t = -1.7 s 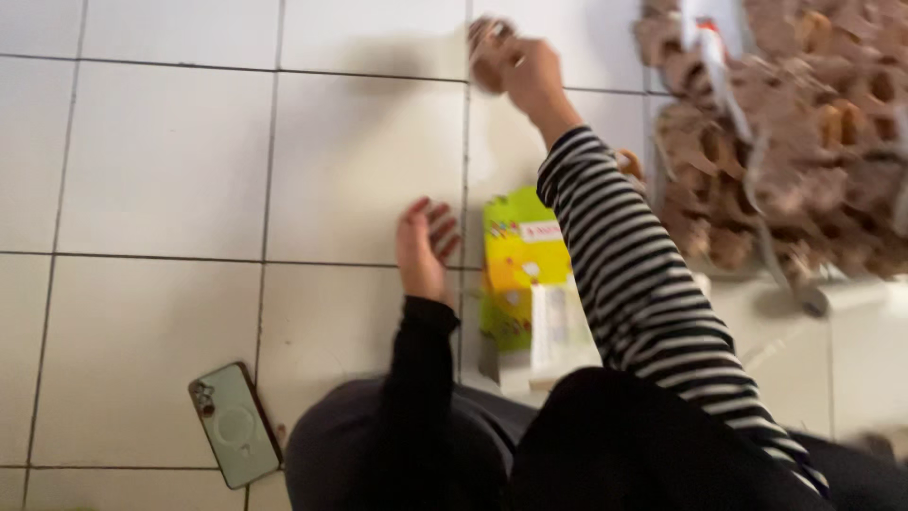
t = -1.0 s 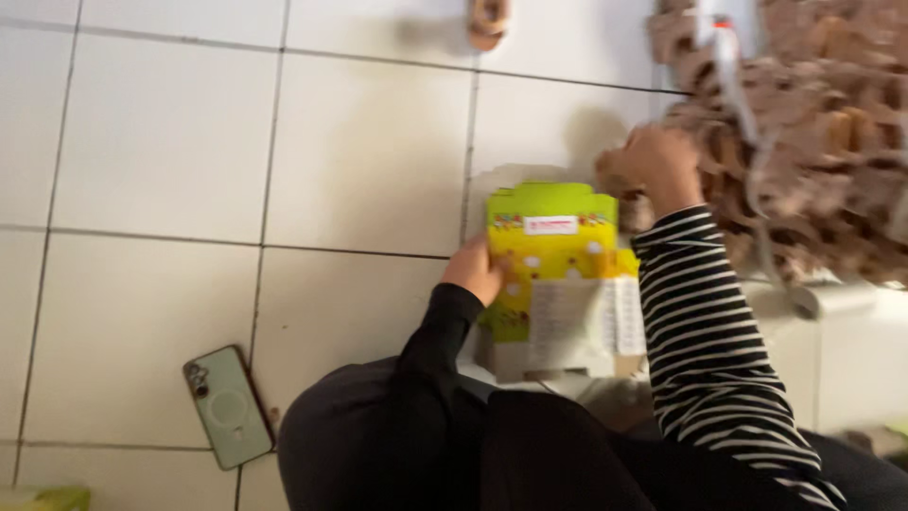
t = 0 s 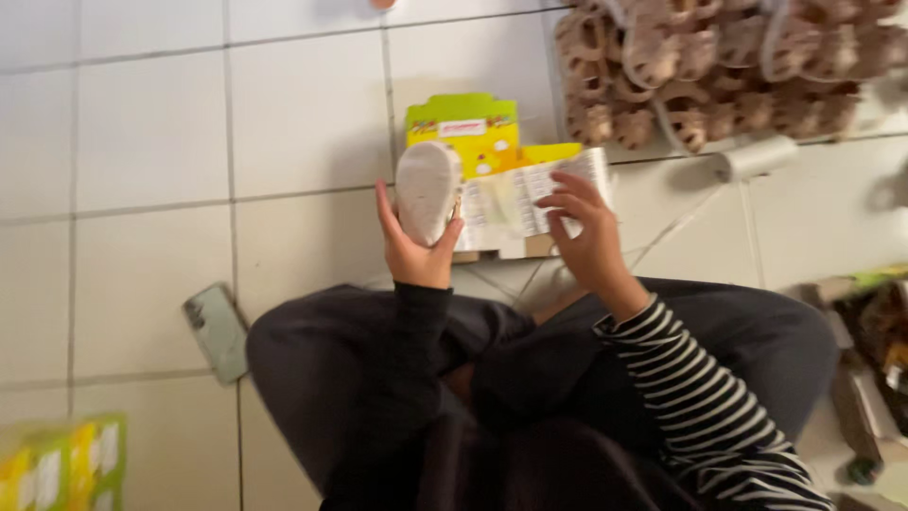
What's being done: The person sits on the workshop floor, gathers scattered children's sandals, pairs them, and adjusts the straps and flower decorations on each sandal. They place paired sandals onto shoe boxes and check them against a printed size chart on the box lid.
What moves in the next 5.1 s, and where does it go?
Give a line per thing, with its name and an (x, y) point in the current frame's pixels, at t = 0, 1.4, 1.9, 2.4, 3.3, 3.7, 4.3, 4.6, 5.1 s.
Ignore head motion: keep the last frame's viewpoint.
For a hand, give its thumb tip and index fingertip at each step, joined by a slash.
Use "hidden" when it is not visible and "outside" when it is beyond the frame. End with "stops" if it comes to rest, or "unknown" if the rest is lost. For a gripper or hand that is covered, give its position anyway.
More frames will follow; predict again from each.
tan child's sandal: (427, 192) (465, 210) (457, 211) (468, 215) (471, 216) (456, 205) (434, 178) (400, 89) (393, 47)
left hand: (460, 220)/(388, 183) (428, 219)/(469, 209) (417, 211)/(483, 206) (430, 218)/(483, 206) (435, 222)/(482, 206) (418, 213)/(477, 195) (410, 194)/(446, 185) (392, 139)/(422, 141) (362, 138)/(378, 130)
right hand: (549, 214)/(540, 200) (527, 213)/(533, 209) (523, 208)/(526, 190) (508, 232)/(486, 220) (499, 236)/(492, 226) (524, 227)/(491, 212) (475, 229)/(471, 215) (433, 122)/(441, 106) (393, 30)/(403, 28)

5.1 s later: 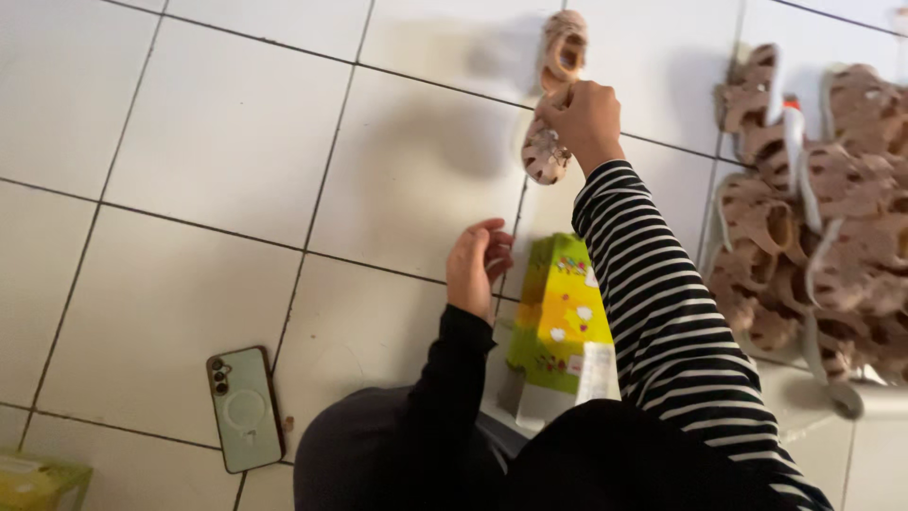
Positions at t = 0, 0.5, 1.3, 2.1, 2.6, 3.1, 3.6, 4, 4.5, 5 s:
tan child's sandal with flowers: (752, 88) (752, 88) (745, 102) (612, 338) (558, 348) (560, 351) (590, 370) (604, 382) (615, 391) (619, 395)
tan child's sandal with flowers: (770, 146) (770, 146) (753, 149) outside (615, 500) stops
left hand: (481, 230)/(498, 223) (482, 248)/(497, 242) (509, 255)/(521, 246) (577, 374)/(584, 319) (509, 360)/(568, 343) (513, 367)/(557, 332) (577, 403)/(574, 336) (594, 435)/(583, 338) (610, 462)/(581, 352) (610, 457)/(583, 357)
right hand: (542, 107)/(553, 108) (646, 54)/(649, 64) (760, 118)/(776, 101) (588, 452)/(608, 407) (580, 421)/(581, 403) (666, 390)/(669, 377) (623, 379)/(631, 371) (629, 378)/(653, 360) (671, 436)/(657, 416) (652, 422)/(643, 399)

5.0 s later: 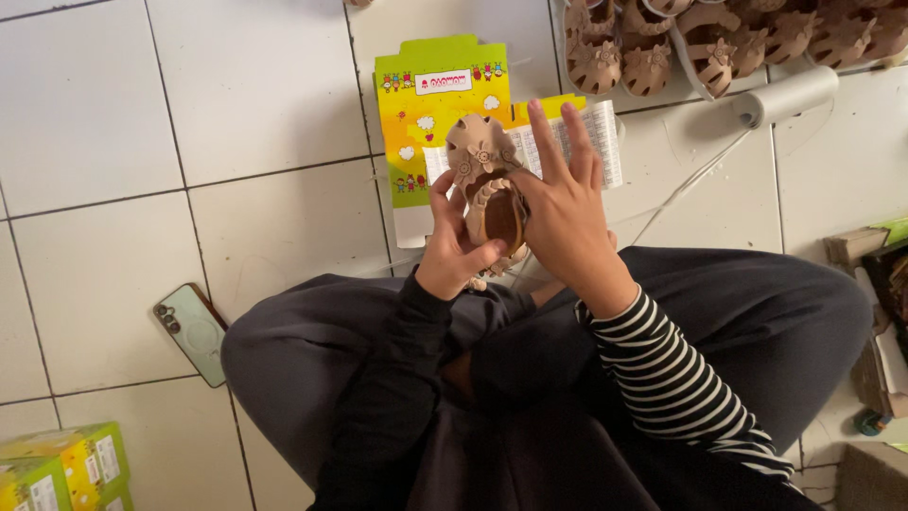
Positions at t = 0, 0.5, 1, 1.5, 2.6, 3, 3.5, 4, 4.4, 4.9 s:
tan child's sandal with flowers: (487, 185) (488, 184) (482, 181) (453, 175) (245, 93) (291, 102) (201, 99) (185, 99) stops
left hand: (498, 243)/(454, 169) (498, 242)/(458, 166) (495, 234)/(452, 163) (486, 226)/(428, 158) (168, 158)/(180, 147) (184, 154)/(189, 139) (142, 207)/(149, 198) (155, 197)/(164, 181) (251, 140)/(257, 127) (423, 171)/(433, 160)
right hand: (528, 197)/(513, 179) (528, 195)/(517, 184) (526, 190)/(492, 173) (490, 225)/(477, 187) (275, 124)/(277, 112) (313, 137)/(323, 132) (248, 112)/(250, 101) (259, 109)/(222, 69) (484, 106)/(475, 73) (616, 131)/(620, 116)

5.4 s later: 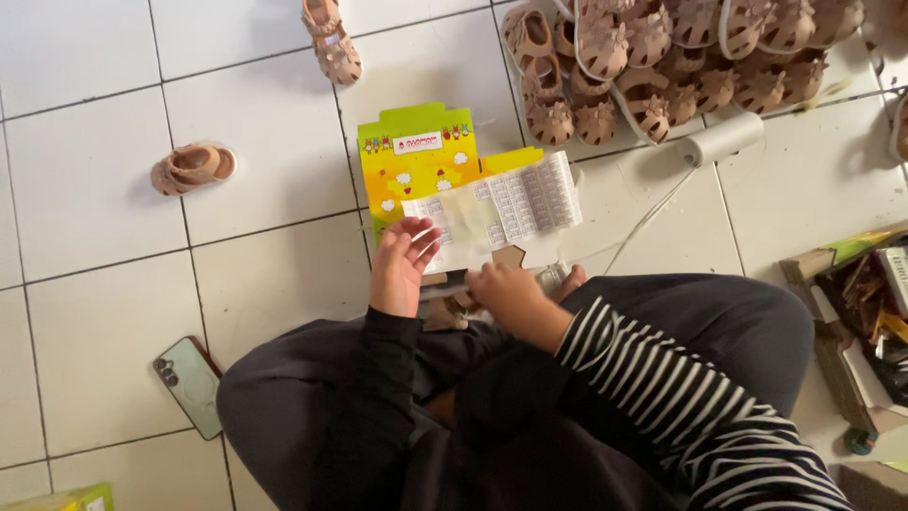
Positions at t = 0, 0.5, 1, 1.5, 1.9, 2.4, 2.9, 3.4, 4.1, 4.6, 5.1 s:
tan child's sandal with flowers: (454, 305) (458, 312) (478, 242) (419, 241) (388, 212) (395, 219) (394, 221) (395, 220) (398, 220) (400, 220) (459, 202)
white sticker label sheet: (492, 212) (492, 212) (492, 212) (492, 212) (492, 212) (492, 212) (492, 209) (494, 206) (491, 204) (493, 201) (504, 194)
left hand: (405, 236)/(414, 224) (401, 235)/(411, 223) (492, 286)/(455, 262) (374, 251)/(443, 215) (356, 237)/(398, 202) (381, 241)/(406, 208) (383, 240)/(404, 208) (387, 238)/(399, 202) (391, 241)/(396, 203) (392, 242)/(403, 205) (442, 208)/(466, 196)
right hand: (488, 296)/(482, 285) (478, 306)/(484, 289) (534, 196)/(509, 217) (515, 211)/(505, 208) (515, 234)/(509, 220) (500, 248)/(513, 227) (499, 246)/(509, 233) (498, 242)/(512, 218) (501, 240)/(505, 229) (502, 234)/(507, 225) (504, 233)/(505, 227)

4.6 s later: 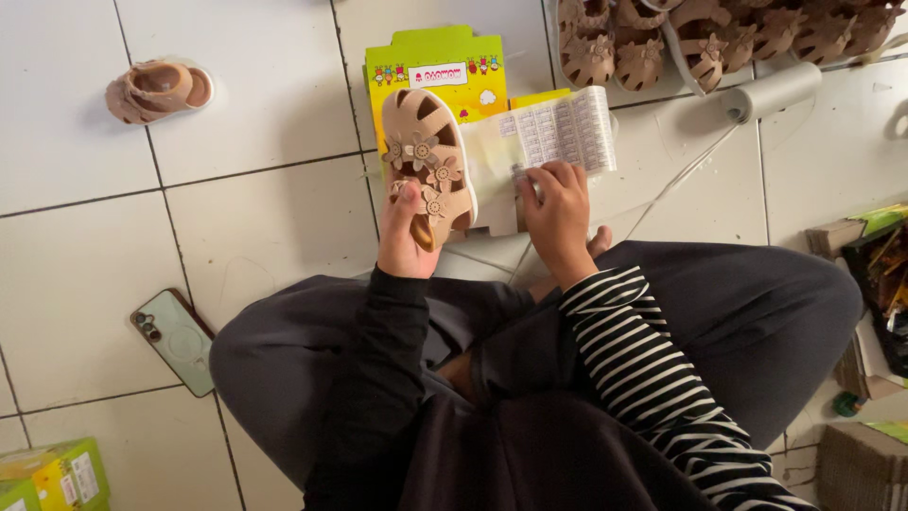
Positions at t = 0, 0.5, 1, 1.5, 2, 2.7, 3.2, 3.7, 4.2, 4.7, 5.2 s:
tan child's sandal with flowers: (427, 166) (484, 149) (478, 150) (470, 149) (469, 150) (475, 149) (490, 170) (497, 173) stops
white sticker label sheet: (522, 146) (541, 135) (545, 131) (542, 127) (540, 128) (534, 137) stops
left hand: (408, 190)/(417, 146) (459, 151)/(484, 139) (451, 150)/(483, 141) (440, 144)/(480, 137) (441, 147)/(472, 136) (466, 160)/(465, 127) (508, 226)/(461, 140) (510, 229)/(465, 146) stops
right hand: (522, 184)/(528, 175) (524, 184)/(527, 177) (522, 187)/(525, 181) (524, 189)/(527, 178) (522, 187)/(525, 181) (516, 187)/(532, 168) (548, 185)/(521, 167) (536, 197)/(519, 177) stops

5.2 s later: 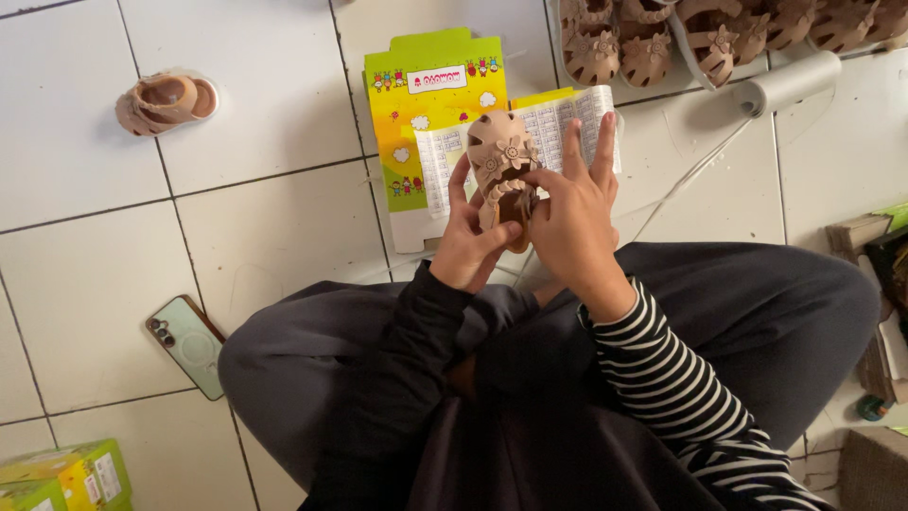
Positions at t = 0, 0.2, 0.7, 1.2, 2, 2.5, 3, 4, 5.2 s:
tan child's sandal with flowers: (502, 177) (502, 177) (501, 178) (486, 174) (499, 171) (483, 175) (474, 171) (503, 167) (493, 170)
left hand: (513, 226)/(468, 155) (514, 226)/(469, 156) (515, 227)/(467, 157) (501, 223)/(453, 149) (501, 222)/(479, 154) (486, 197)/(462, 165) (471, 187)/(451, 161) (505, 218)/(479, 156) (497, 220)/(474, 162)
right hand: (546, 200)/(528, 183) (544, 200)/(529, 182) (544, 202)/(527, 183) (524, 207)/(506, 172) (534, 198)/(513, 178) (509, 208)/(494, 188) (534, 205)/(494, 180) (528, 198)/(524, 177) (515, 210)/(508, 189)

